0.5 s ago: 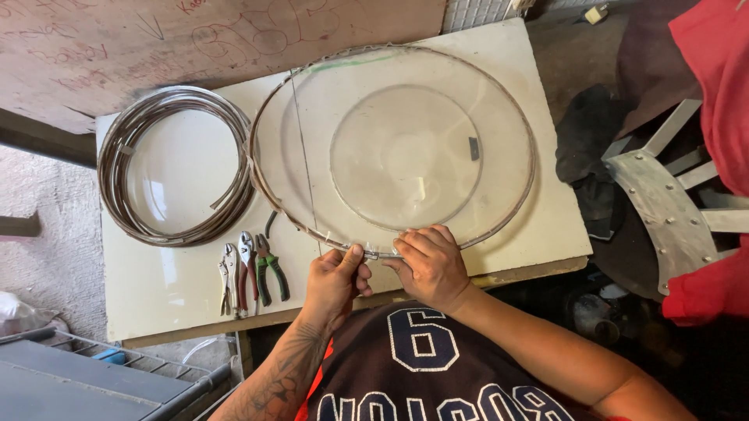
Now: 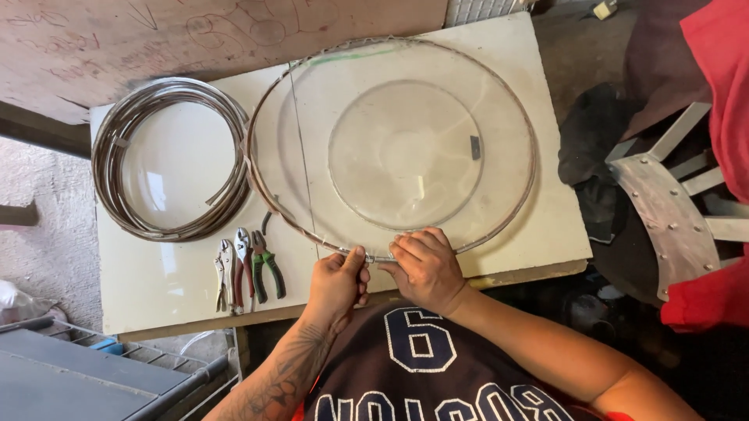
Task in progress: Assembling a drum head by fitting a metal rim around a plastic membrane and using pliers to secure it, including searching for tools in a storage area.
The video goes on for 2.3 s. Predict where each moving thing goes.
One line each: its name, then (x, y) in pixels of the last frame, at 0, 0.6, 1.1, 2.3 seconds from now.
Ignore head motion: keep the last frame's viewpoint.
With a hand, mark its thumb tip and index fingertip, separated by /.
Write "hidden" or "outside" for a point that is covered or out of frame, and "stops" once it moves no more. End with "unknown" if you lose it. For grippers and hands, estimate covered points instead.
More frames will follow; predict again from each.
left hand: (362, 247)/(368, 266) (364, 245)/(368, 262) (364, 244)/(367, 261) (378, 235)/(383, 254)
right hand: (377, 263)/(390, 248) (380, 262)/(391, 247) (390, 260)/(371, 260) (400, 250)/(426, 264)

